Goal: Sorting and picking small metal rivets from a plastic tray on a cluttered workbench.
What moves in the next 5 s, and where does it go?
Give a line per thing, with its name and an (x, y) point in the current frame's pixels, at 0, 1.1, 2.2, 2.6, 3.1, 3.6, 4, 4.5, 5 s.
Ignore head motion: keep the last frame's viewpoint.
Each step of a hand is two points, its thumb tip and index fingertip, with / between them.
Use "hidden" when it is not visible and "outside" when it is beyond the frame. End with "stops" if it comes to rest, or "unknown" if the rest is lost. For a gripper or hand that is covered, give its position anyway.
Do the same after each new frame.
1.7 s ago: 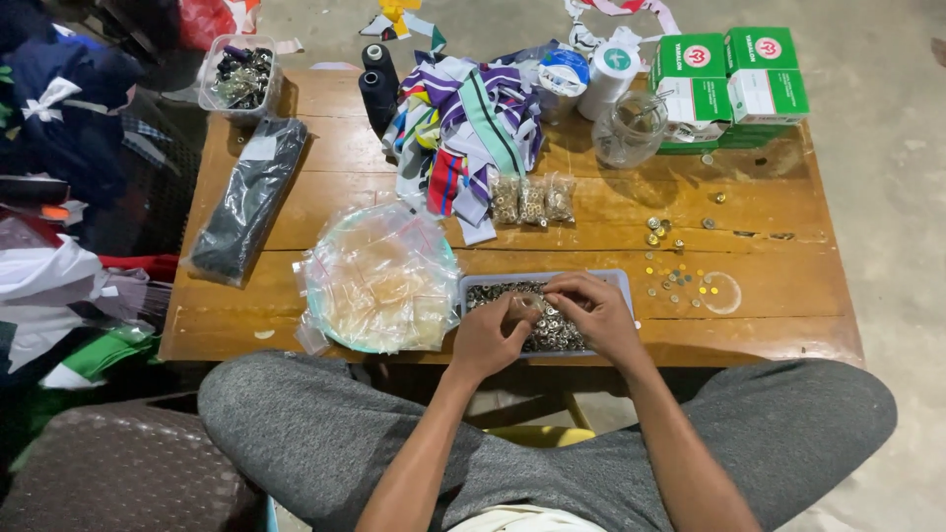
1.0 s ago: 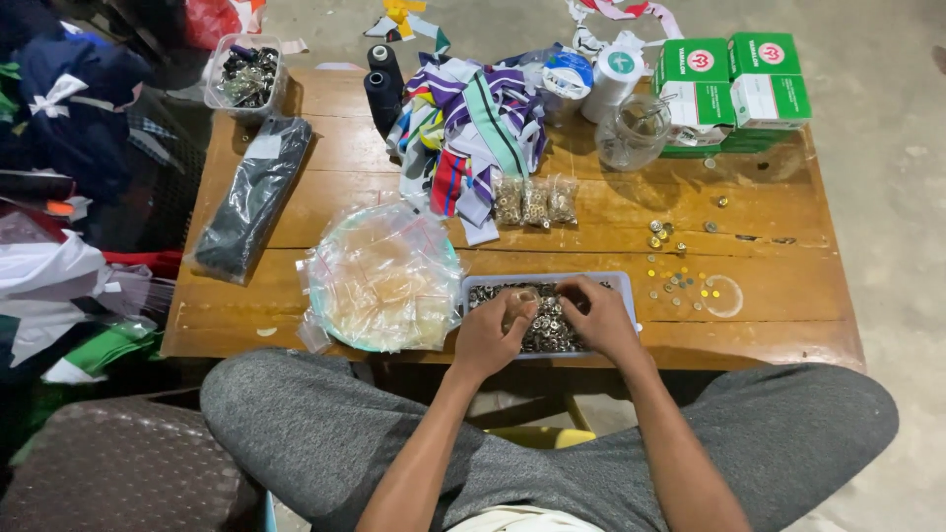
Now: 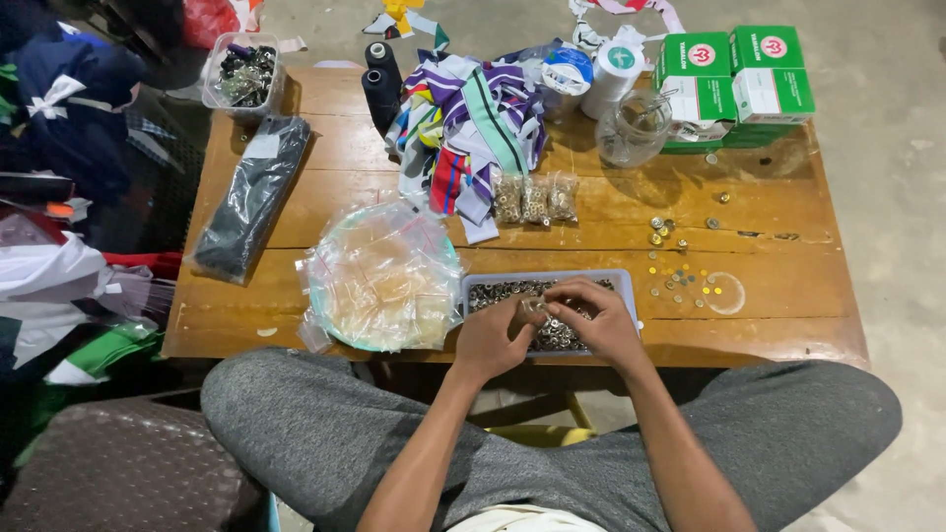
left hand: (539, 326)/(533, 304) (526, 309)/(528, 297) (539, 320)/(521, 297) (548, 331)/(535, 308) (536, 311)/(525, 300) (539, 321)/(524, 281) (541, 315)/(523, 288) (541, 321)/(524, 291) (545, 319)/(528, 296)
right hand: (548, 307)/(545, 293) (546, 315)/(541, 307) (563, 316)/(555, 301) (554, 302)/(551, 292) (574, 332)/(573, 322) (559, 315)/(542, 297) (573, 317)/(553, 289) (576, 306)/(561, 292) (569, 300)/(564, 291)

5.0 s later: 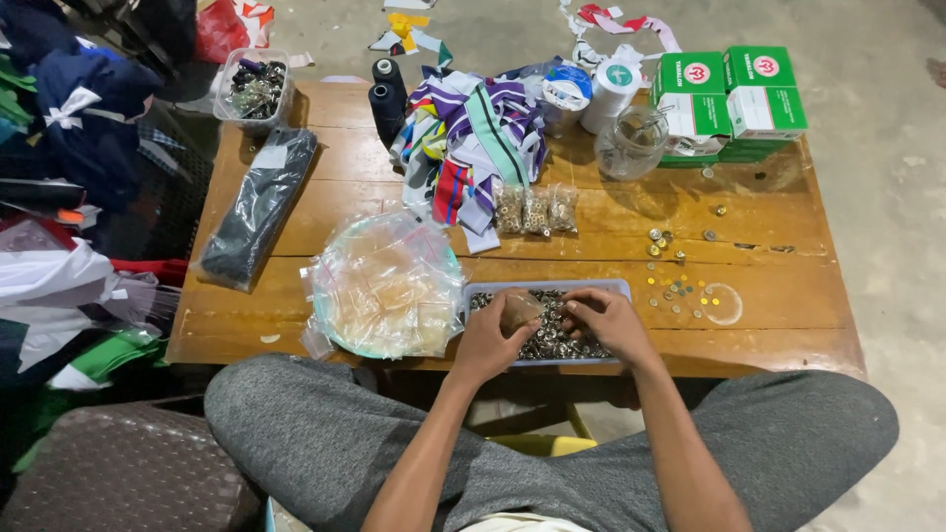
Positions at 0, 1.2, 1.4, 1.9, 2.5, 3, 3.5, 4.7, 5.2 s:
left hand: (546, 325)/(528, 303) (546, 327)/(524, 310) (545, 329)/(524, 306) (542, 340)/(530, 318) (542, 337)/(526, 322) (540, 341)/(529, 308) (543, 330)/(528, 317) stops
right hand: (568, 308)/(564, 298) (569, 315)/(569, 303) (570, 313)/(569, 300) (552, 310)/(542, 298) (557, 323)/(555, 310) (550, 314)/(545, 307) (550, 320)/(545, 307) (567, 313)/(562, 298) (564, 320)/(557, 307)

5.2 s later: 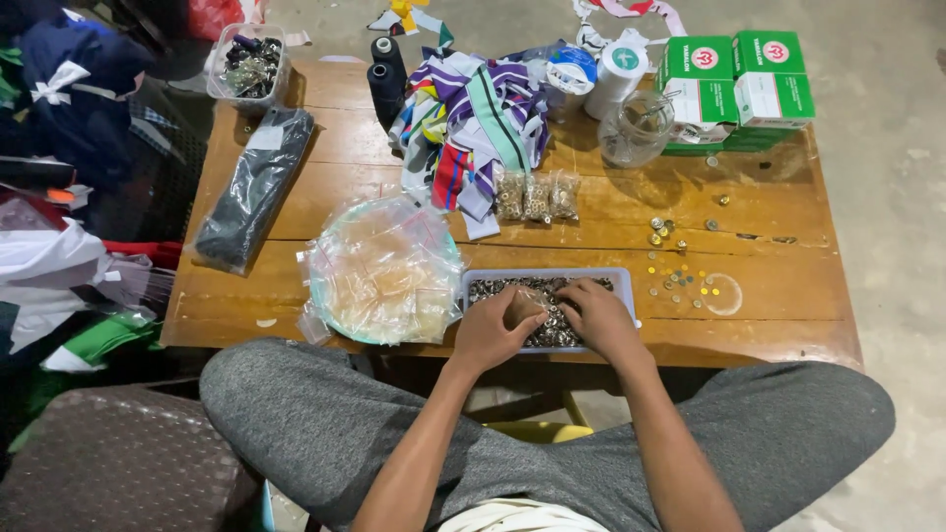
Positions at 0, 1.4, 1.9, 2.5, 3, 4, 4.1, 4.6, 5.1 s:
small clear plastic bag of rivets: (526, 306) (527, 307) (531, 309) (527, 308) (530, 310) (518, 293) (517, 292) (508, 289) (502, 285)
left hand: (548, 320)/(527, 307) (549, 321)/(528, 304) (541, 327)/(534, 298) (538, 320)/(533, 297) (536, 324)/(535, 297) (529, 311)/(519, 283) (529, 309)/(519, 282) (522, 300)/(509, 278) (515, 283)/(503, 277)
right hand: (564, 308)/(558, 296) (566, 300)/(562, 288) (551, 307)/(549, 295) (569, 304)/(561, 294) (557, 292)/(561, 279) (554, 316)/(553, 299) (549, 319)/(546, 298) (563, 302)/(558, 291) (534, 312)/(530, 299)

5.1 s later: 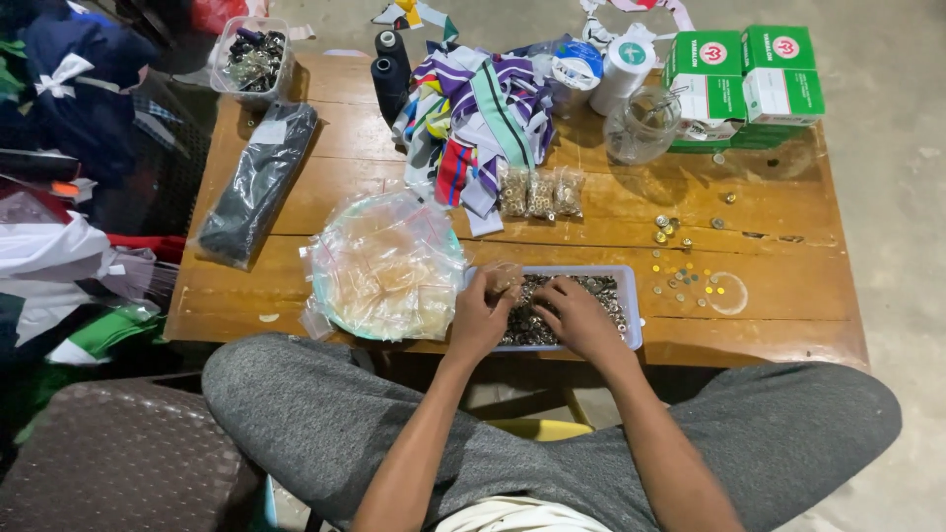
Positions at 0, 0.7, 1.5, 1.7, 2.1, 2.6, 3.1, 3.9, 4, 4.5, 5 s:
small clear plastic bag of rivets: (504, 284) (512, 291) (524, 298) (527, 302) (532, 305) (531, 305) (514, 289) (526, 293) (530, 298) (536, 314) (537, 313)
left hand: (517, 282)/(506, 275) (522, 302)/(515, 285) (543, 307)/(531, 289) (544, 317)/(534, 295) (542, 324)/(536, 296) (541, 320)/(533, 293) (531, 296)/(519, 265) (537, 309)/(530, 286) (535, 316)/(534, 290) (544, 332)/(551, 298) (542, 329)/(547, 295)
right hand: (537, 310)/(532, 297) (561, 297)/(552, 287) (545, 305)/(549, 297) (557, 292)/(559, 280) (552, 297)/(557, 289) (546, 298)/(552, 291) (553, 318)/(546, 306) (563, 290)/(558, 279) (558, 291)/(553, 279) (560, 309)/(553, 296) (558, 299)/(558, 287)

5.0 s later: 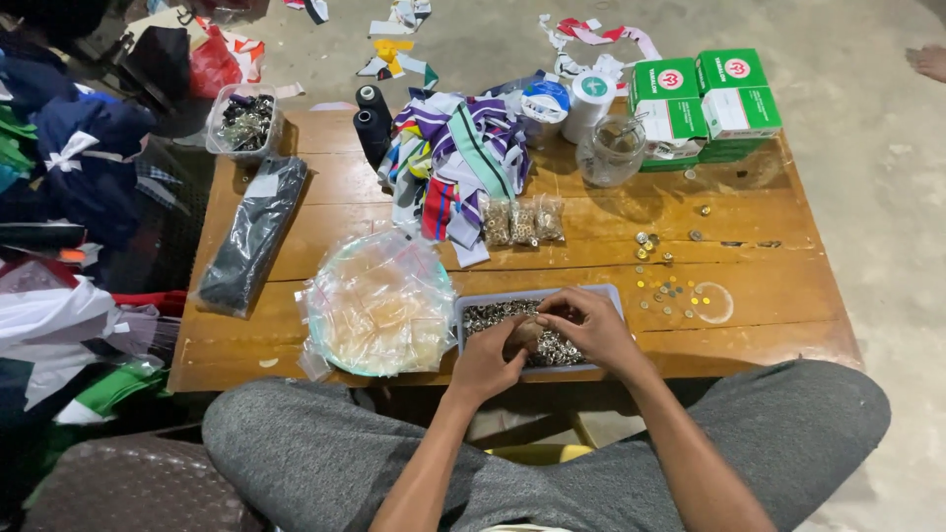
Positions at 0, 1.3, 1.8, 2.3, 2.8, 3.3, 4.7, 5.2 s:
small clear plastic bag of rivets: (523, 335) (502, 321) (502, 322) (502, 320) (515, 329) (516, 329) (519, 334) (512, 326)
left hand: (530, 351)/(531, 318) (520, 324)/(516, 312) (521, 328)/(519, 312) (523, 326)/(514, 318) (531, 342)/(522, 330) (524, 337)/(524, 331) (532, 349)/(525, 327) (527, 338)/(527, 310)
right hand: (540, 321)/(539, 309) (546, 323)/(545, 298) (541, 324)/(534, 314) (561, 308)/(550, 300) (545, 316)/(540, 306) (544, 310)/(539, 300) (537, 327)/(528, 314) (561, 316)/(553, 301)

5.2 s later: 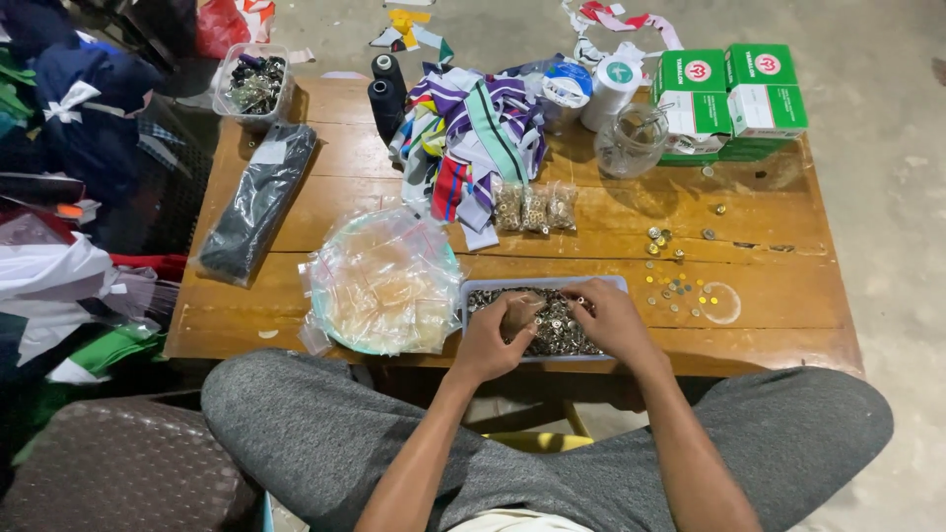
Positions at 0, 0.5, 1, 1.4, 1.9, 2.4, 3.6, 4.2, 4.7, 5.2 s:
left hand: (536, 326)/(538, 298) (540, 317)/(528, 294) (525, 326)/(520, 309) (530, 313)/(523, 300) (531, 315)/(523, 301) (531, 315)/(525, 302) (538, 315)/(528, 308) (539, 318)/(526, 310) (543, 326)/(533, 308) (536, 326)/(533, 314)
right hand: (571, 306)/(563, 291) (546, 327)/(538, 311) (570, 300)/(556, 290) (560, 311)/(551, 293) (561, 311)/(554, 298) (559, 319)/(552, 301) (550, 316)/(545, 307) (553, 310)/(546, 300) (555, 299)/(555, 287) (556, 322)/(551, 311)

